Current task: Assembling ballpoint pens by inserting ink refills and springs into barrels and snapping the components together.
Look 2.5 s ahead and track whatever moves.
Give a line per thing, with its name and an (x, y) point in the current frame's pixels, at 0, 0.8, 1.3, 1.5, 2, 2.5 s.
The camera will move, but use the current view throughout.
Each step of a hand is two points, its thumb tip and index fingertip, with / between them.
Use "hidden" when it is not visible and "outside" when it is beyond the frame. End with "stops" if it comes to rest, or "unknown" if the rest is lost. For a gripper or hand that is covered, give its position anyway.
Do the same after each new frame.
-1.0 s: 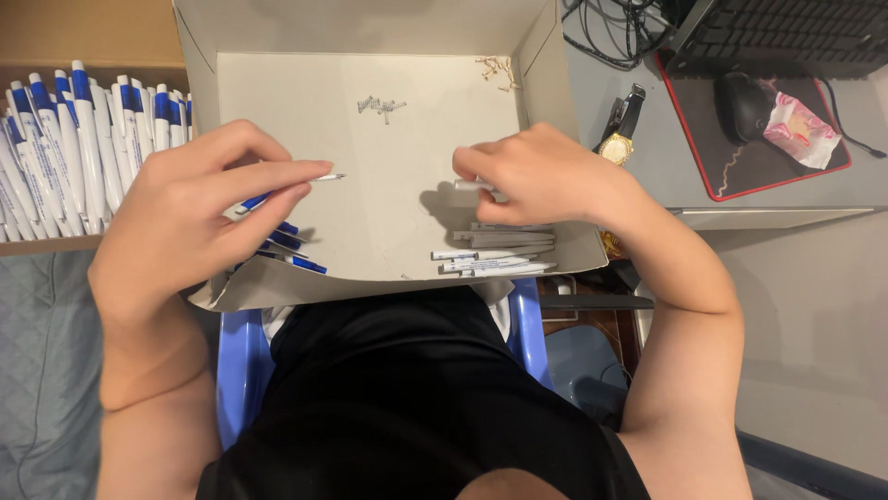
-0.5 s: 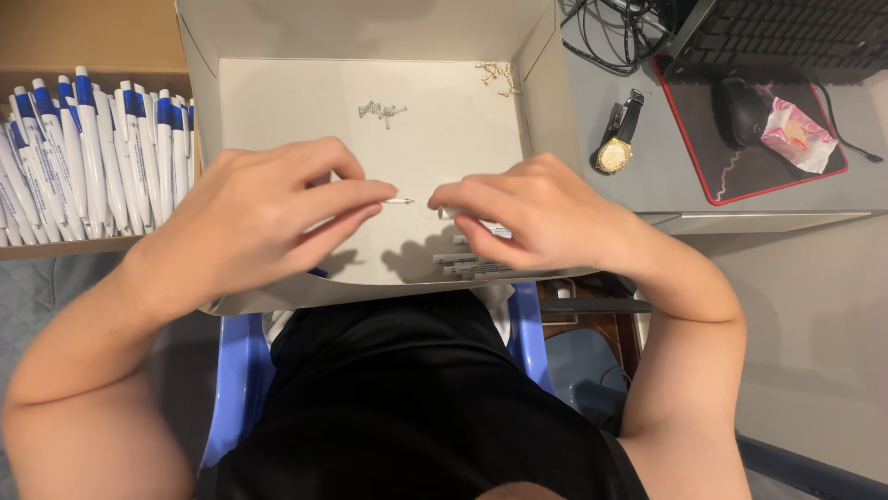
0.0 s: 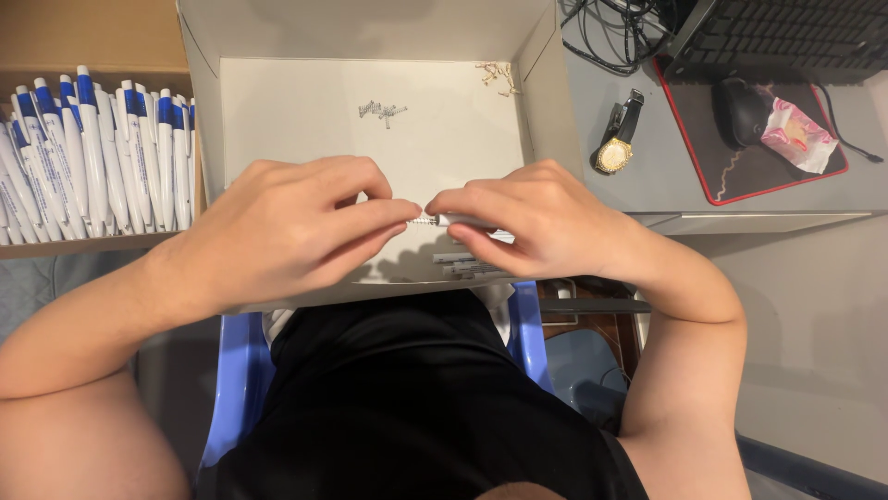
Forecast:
white pen barrel: (472, 222) (456, 227) (440, 228) (433, 226) (421, 225) (413, 224)
left hand: (394, 225)/(407, 208) (416, 237)/(418, 223) (422, 232)/(411, 223) (417, 227)/(416, 214) (415, 226)/(408, 214) (389, 200)/(399, 212)
right hand: (454, 222)/(435, 205) (436, 240)/(442, 215) (439, 243)/(442, 215) (440, 236)/(443, 215) (449, 138)/(466, 147) (509, 91)/(512, 92)

